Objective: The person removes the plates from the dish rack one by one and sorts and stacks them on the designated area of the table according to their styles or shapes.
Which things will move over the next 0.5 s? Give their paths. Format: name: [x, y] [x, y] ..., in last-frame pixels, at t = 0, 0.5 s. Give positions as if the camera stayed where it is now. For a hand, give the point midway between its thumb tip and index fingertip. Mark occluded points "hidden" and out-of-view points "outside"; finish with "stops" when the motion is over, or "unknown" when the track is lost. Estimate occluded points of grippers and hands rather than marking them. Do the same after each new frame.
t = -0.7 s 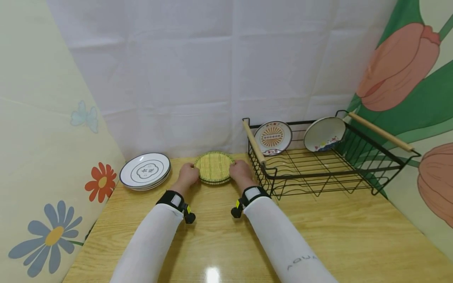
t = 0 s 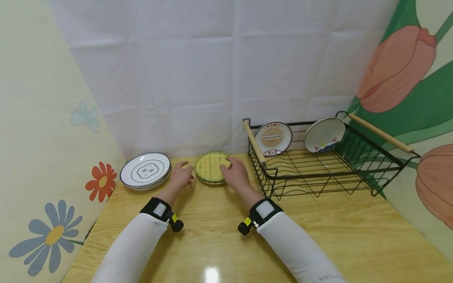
right hand: [233, 161] [221, 153]

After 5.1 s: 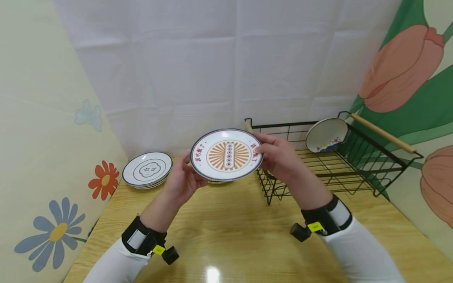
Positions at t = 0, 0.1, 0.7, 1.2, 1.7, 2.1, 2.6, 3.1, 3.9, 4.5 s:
white plate with orange sunburst: [226, 155] [222, 160] [212, 168] [210, 162] [217, 160] [217, 162] stops
left hand: [205, 153] [205, 153] [198, 163] [196, 162] [208, 161] [208, 163] [207, 162] [207, 163] [203, 161] [201, 158]
right hand: [261, 141] [257, 146] [245, 157] [243, 155] [245, 155] [245, 159] [246, 161] [246, 161] [245, 153] [221, 143]

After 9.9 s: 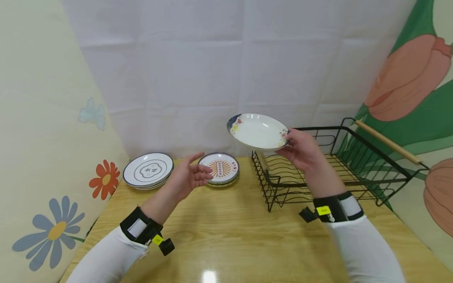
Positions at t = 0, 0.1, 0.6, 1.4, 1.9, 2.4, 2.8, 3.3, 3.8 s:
white plate with floral rim: [258, 131] [254, 135] [237, 145] [216, 150] [212, 148] [218, 158] [218, 163] stops
left hand: [210, 154] [213, 151] [218, 146] [204, 155] [203, 151] [210, 162] [210, 167] stops
right hand: [293, 133] [287, 137] [271, 143] [250, 145] [242, 145] [249, 155] [246, 161] stops

